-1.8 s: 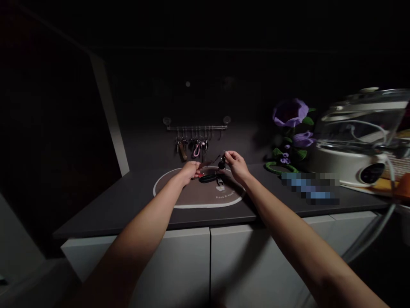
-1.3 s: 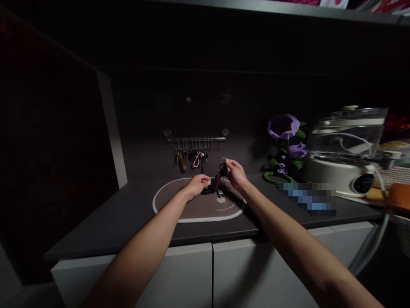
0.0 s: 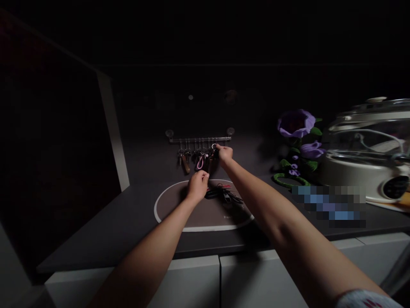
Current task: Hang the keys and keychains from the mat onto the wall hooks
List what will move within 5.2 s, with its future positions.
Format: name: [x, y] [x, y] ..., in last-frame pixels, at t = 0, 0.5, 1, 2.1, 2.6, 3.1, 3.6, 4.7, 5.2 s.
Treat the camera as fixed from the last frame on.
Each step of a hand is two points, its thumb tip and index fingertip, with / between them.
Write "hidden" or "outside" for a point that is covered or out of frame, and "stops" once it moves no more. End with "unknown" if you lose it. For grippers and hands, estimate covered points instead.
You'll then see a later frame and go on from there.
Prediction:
large key bunch with black fob and carabiner: [222, 194] [222, 194] [222, 194] [222, 194] [222, 195] [222, 192] [215, 186] [221, 180] [227, 187]
left hand: [207, 175]/[209, 178] [206, 174]/[208, 177] [203, 173]/[205, 175] [207, 181]/[210, 179] [219, 197]/[218, 192] [215, 183]/[216, 184] [207, 172]/[208, 179] [209, 173]/[210, 169] [214, 177]/[214, 174]
right hand: [216, 144]/[215, 146] [215, 146]/[215, 148] [215, 148]/[215, 150] [216, 171]/[215, 171] [224, 180]/[221, 179] [223, 181]/[220, 179] [220, 174]/[219, 173] [225, 167]/[225, 169] [226, 166]/[225, 167]

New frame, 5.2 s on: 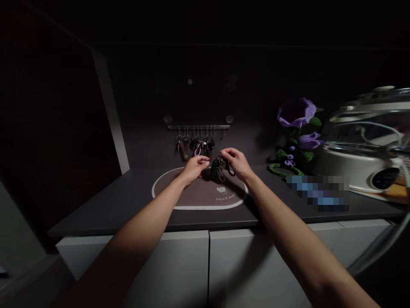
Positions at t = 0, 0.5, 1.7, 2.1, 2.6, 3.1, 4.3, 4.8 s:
large key bunch with black fob and carabiner: [219, 169] [223, 167] [220, 144] [219, 144] [218, 146] [216, 149] stops
left hand: [210, 163]/[210, 160] [209, 163]/[209, 160] [200, 160]/[202, 158] [200, 160]/[202, 158] [197, 160]/[200, 160] [196, 163]/[198, 160] [200, 173]/[204, 175] [200, 165]/[203, 167]
right hand: [221, 152]/[221, 153] [220, 150]/[222, 153] [217, 129]/[217, 129] [217, 131]/[218, 130] [219, 136]/[219, 134] [221, 143]/[220, 141] [210, 175]/[209, 175] [209, 170]/[208, 171]

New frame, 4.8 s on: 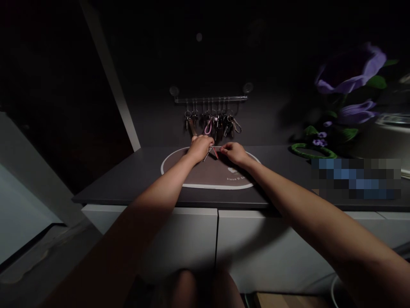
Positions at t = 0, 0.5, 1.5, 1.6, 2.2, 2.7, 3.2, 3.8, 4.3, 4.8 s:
key with red tag: [213, 152] [216, 146] [220, 143] [221, 142] [245, 127] [247, 113] [245, 114] stops
left hand: [211, 144]/[214, 146] [213, 137]/[216, 138] [216, 138]/[220, 137] [216, 138]/[220, 137] [216, 141]/[218, 143] [216, 141]/[219, 145] [215, 142]/[218, 144] [214, 141]/[217, 143] [221, 140]/[206, 104] [202, 176]/[184, 138]
right hand: [221, 149]/[220, 151] [218, 142]/[218, 142] [221, 140]/[223, 141] [222, 140]/[224, 141] [245, 125]/[246, 126] [247, 111]/[249, 110] [243, 113]/[244, 112] [249, 121]/[249, 120] [241, 132]/[252, 113] [228, 169]/[251, 133]

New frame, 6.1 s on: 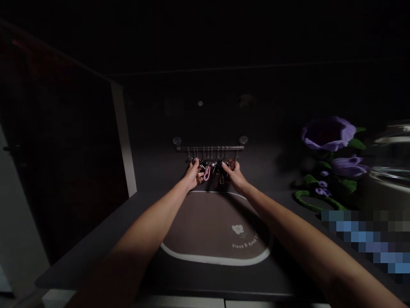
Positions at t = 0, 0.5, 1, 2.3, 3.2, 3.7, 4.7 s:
keys with brown leather strap: [217, 174] [224, 165] [218, 154] [222, 215] stops
large key bunch with black fob and carabiner: [224, 172] [227, 167] [222, 153] [228, 212] [221, 214] [216, 215] [216, 215]
key with red tag: [233, 165] hidden hidden hidden hidden hidden [229, 207]
keychain with long wooden charm: [198, 168] [200, 165] [201, 151] [188, 205] [180, 209] [174, 211] [175, 212]
keychain with pink loop: [209, 168] [210, 164] [207, 152] [201, 212] [201, 212] [201, 212] hidden
keys with dark fob: [214, 169] [216, 164] [211, 149] [192, 213] [192, 213] [192, 213] hidden
right hand: [223, 163]/[228, 161] [228, 151]/[229, 154] [223, 140]/[227, 141] [231, 203]/[229, 202] [230, 191]/[232, 220] [201, 178]/[201, 187] [190, 204]/[187, 205]

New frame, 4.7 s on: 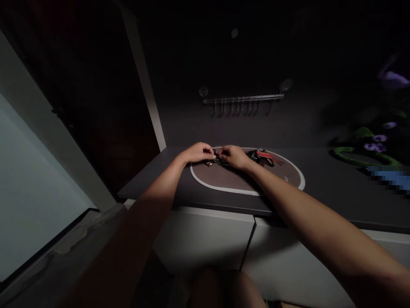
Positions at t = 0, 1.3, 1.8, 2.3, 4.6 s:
keychain with long wooden charm: [211, 159] [207, 156] [209, 155] [209, 157] [211, 127]
left hand: [216, 157]/[213, 158] [215, 139]/[213, 141] [215, 135]/[212, 138] [215, 134]/[214, 137] [204, 136]/[205, 142]
right hand: [221, 156]/[218, 157] [214, 150]/[213, 146] [218, 143]/[215, 144] [216, 140]/[216, 142] [217, 119]/[216, 120]

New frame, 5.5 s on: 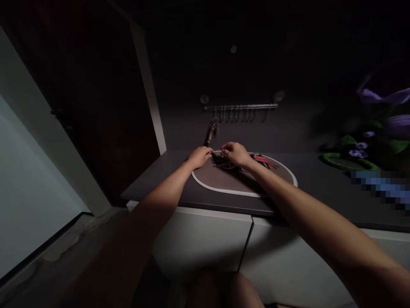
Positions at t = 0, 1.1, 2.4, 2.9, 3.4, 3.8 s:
small ring of metal keys: hidden hidden [218, 158] [221, 154] [225, 141] [223, 125]
left hand: [211, 155]/[214, 153] [211, 154]/[212, 157] [220, 147]/[219, 148] [221, 145]/[219, 146] [211, 143]/[213, 148] [211, 145]/[212, 150]
right hand: [223, 151]/[221, 150] [224, 159]/[221, 160] [219, 152]/[219, 153] [222, 148]/[222, 150] [228, 136]/[227, 138] [225, 116]/[224, 120]

